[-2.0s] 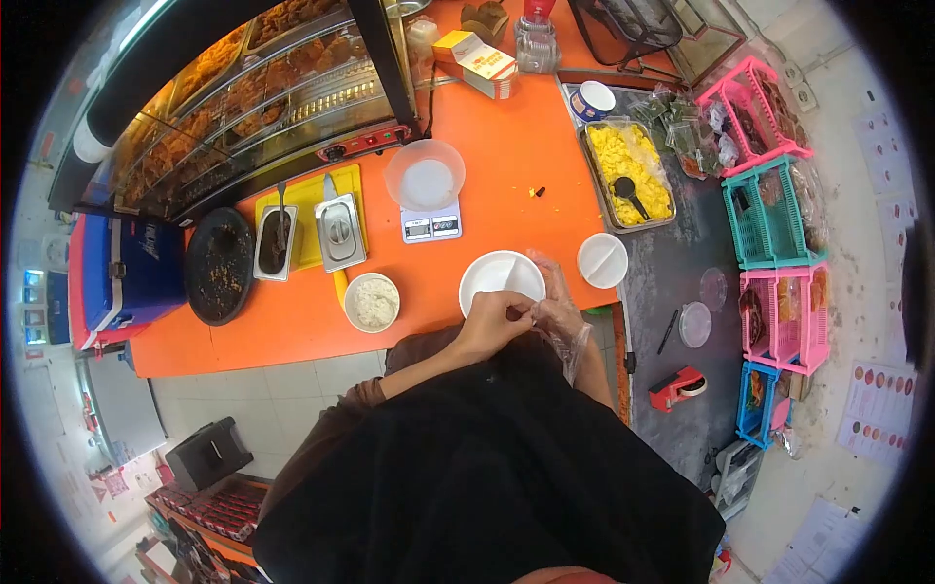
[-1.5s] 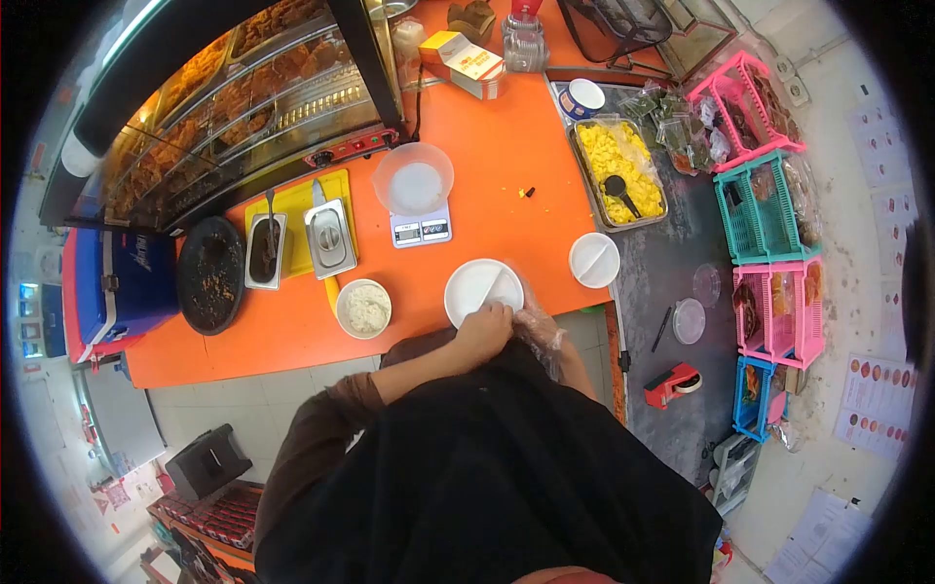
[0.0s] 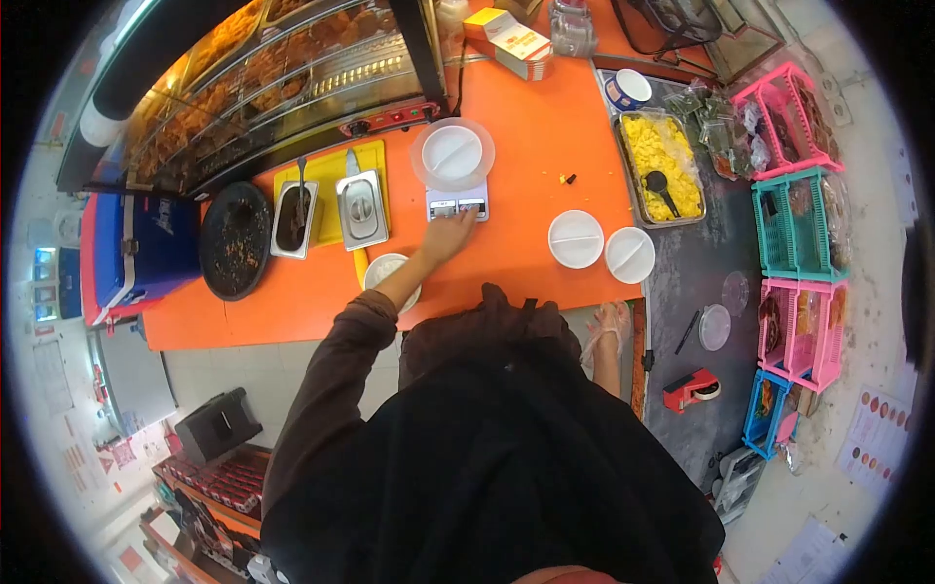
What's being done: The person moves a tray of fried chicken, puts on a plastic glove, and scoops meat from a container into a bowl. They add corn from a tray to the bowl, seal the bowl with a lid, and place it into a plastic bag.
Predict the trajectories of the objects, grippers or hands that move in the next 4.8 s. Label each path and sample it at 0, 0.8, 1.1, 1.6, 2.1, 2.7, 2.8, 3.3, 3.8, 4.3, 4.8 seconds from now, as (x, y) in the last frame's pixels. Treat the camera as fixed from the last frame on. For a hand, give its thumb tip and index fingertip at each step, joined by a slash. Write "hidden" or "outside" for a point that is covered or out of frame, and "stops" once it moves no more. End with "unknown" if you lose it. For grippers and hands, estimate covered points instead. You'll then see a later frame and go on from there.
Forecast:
black serving spoon: (299, 190) (299, 190) (299, 190) (299, 190) (296, 199) (291, 225) (285, 222) (297, 221) (315, 226) (314, 221) (309, 217)
left hand: (471, 222)/(468, 204) (479, 246)/(474, 210) (478, 246)/(470, 209) (348, 260)/(352, 265) (272, 263)/(272, 260) (275, 251)/(275, 249) stops
right hand: (605, 298)/(617, 297) (603, 305)/(609, 295) (600, 302)/(602, 298) (544, 277)/(545, 270) (282, 217)/(280, 215) (279, 228)/(282, 225) (268, 224)/(272, 221) (280, 214)/(285, 210) (302, 226)/(305, 224) (305, 221)/(305, 220) (300, 221)/(301, 216)

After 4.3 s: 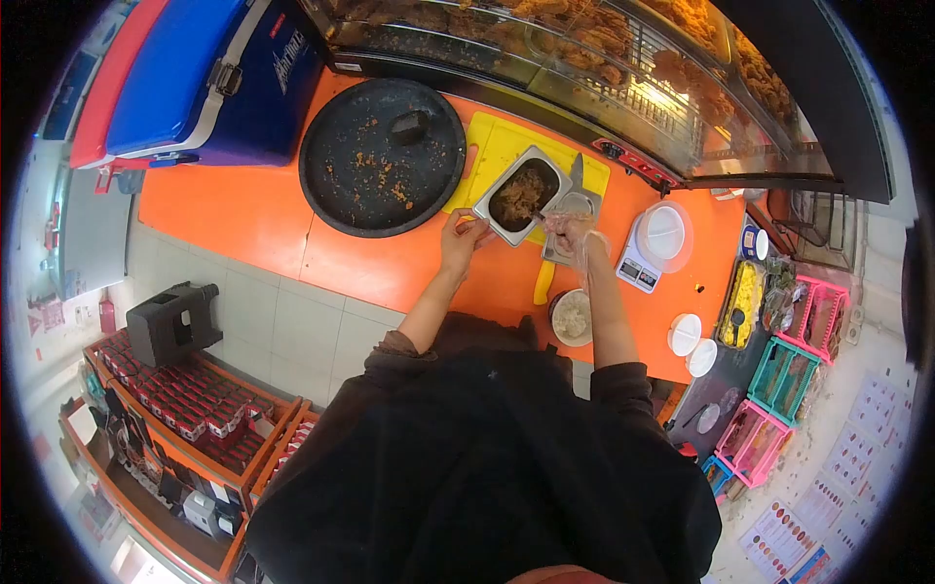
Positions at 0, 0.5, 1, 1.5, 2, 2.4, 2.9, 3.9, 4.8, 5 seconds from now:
black serving spoon: (536, 213) (538, 209) (667, 228) (668, 232) (647, 210) (532, 200) (512, 216) (543, 211) (679, 239) (677, 243)
left hand: (484, 222)/(479, 215) (486, 223)/(479, 217) (437, 216)/(450, 226) (423, 224)/(438, 230) (432, 224)/(443, 230) (469, 209)/(469, 207) (469, 211)/(469, 211) (470, 216)/(472, 215) (451, 213)/(460, 213) (435, 218)/(445, 217)
right hand: (554, 222)/(550, 218) (556, 223)/(553, 214) (682, 254)/(677, 242) (668, 246)/(670, 239) (648, 238)/(651, 227) (538, 218)/(539, 216) (537, 217)/(535, 214) (560, 225)/(556, 217) (685, 252)/(684, 249) (682, 258)/(682, 260)

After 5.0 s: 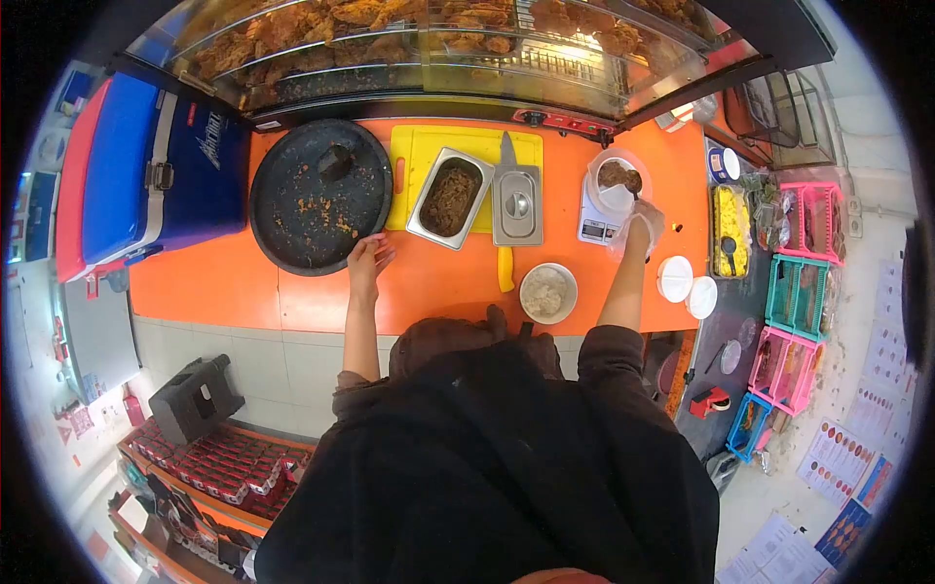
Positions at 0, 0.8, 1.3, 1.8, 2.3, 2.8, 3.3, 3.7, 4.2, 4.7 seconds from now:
black serving spoon: (634, 188) (649, 188) (635, 182) (648, 181) (642, 185) (651, 181) (641, 180) (641, 181) (633, 185) (633, 186)

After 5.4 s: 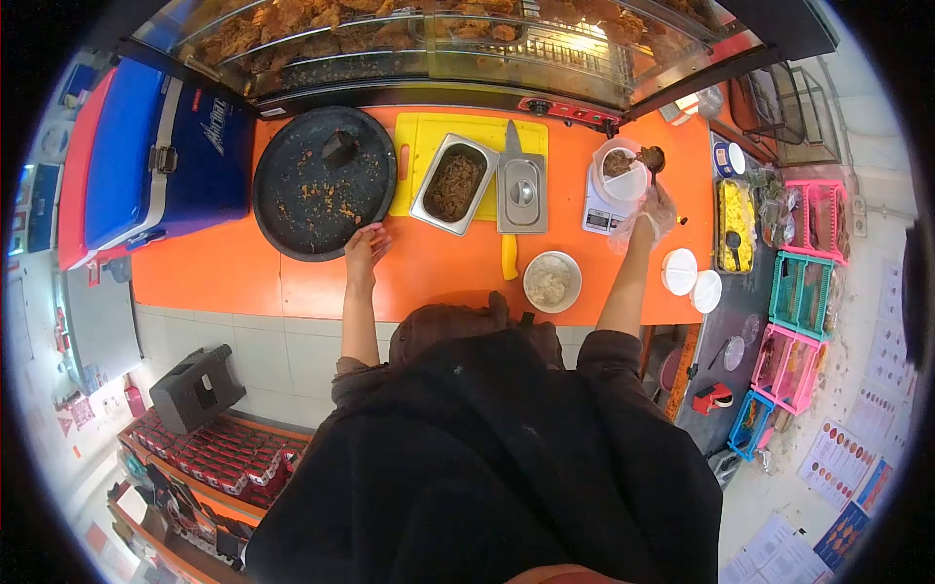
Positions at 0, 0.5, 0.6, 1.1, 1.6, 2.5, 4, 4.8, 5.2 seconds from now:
black serving spoon: (653, 169) (569, 158) (519, 163) (452, 195) (458, 195) (637, 169) (474, 191) (464, 194) (602, 159)
left hand: (369, 230)/(379, 225) (374, 230)/(383, 226) (379, 229)/(389, 225) (411, 218)/(411, 213) (407, 215)/(407, 211) (394, 217)/(396, 217) (421, 217)/(414, 213) stops
right hand: (651, 188)/(656, 182) (581, 189)/(580, 174) (537, 191)/(534, 175) (457, 206)/(463, 199) (485, 200)/(481, 197) (636, 191)/(638, 185) (490, 201)/(491, 195) (493, 198)/(487, 194) (623, 183)/(620, 175)

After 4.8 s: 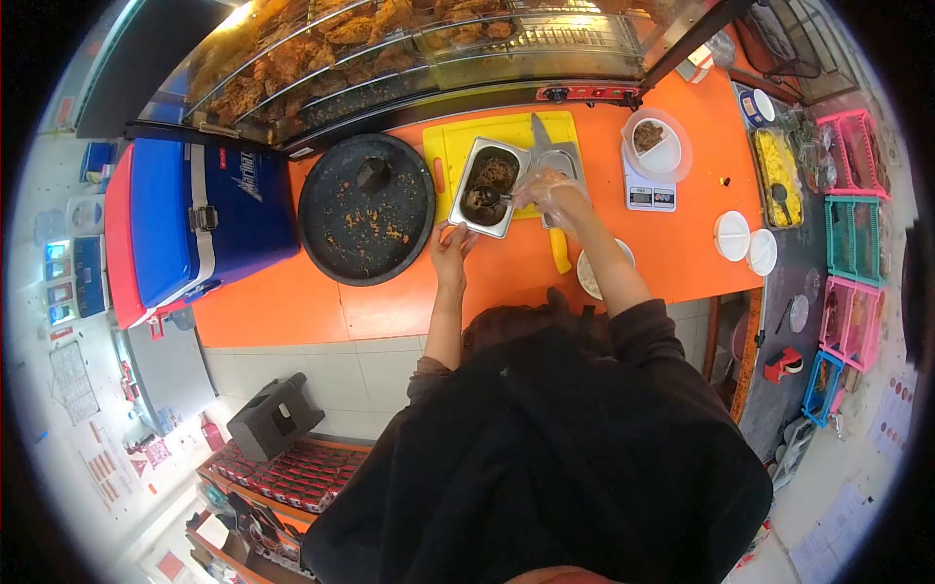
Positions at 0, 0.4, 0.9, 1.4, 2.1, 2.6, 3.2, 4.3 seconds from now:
black serving spoon: (500, 197) (627, 135) (678, 141) (533, 182) (475, 214) (504, 173) (670, 136) (701, 138)
right hand: (527, 197)/(522, 194) (653, 156)/(648, 148) (683, 155)/(679, 154) (560, 200)/(549, 194) (554, 156)/(557, 152) (514, 204)/(514, 169) (669, 143)/(670, 115) (668, 122)/(687, 123)

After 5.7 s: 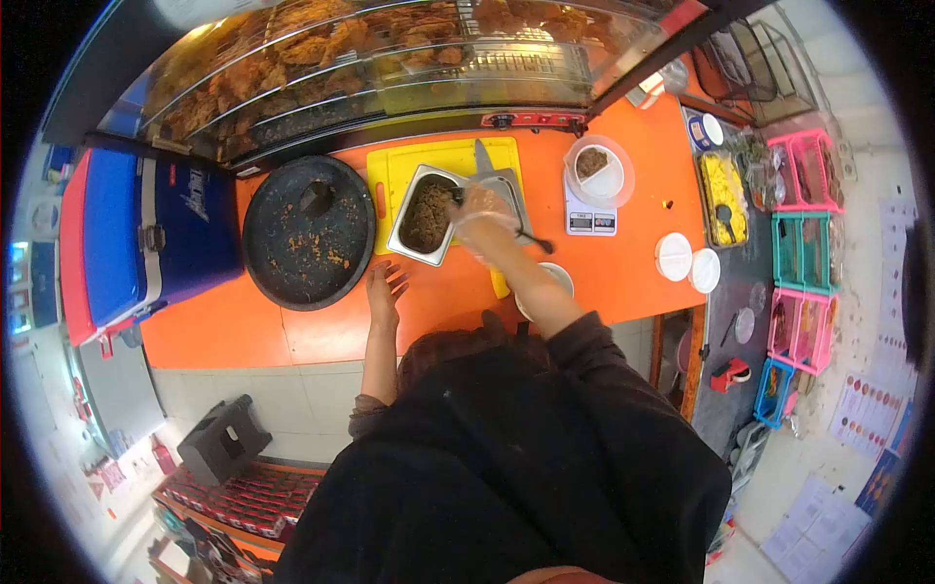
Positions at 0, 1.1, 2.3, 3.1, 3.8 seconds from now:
black serving spoon: (494, 220) (415, 245) stops
steel pan of shredded meat: (427, 215) (429, 214) (423, 227) (421, 227) (411, 252)
steel pan lid: (503, 194) (514, 199) (505, 202) (476, 199) (408, 242)
left hand: (382, 264)/(389, 262) (378, 252)/(386, 247) (398, 268)/(404, 271) (394, 268)/(402, 260) (398, 288)/(392, 274)
right hand: (449, 204)/(471, 193) (515, 208)/(524, 194) (458, 172)/(460, 157) (471, 200)/(476, 175) (207, 182)/(186, 173)

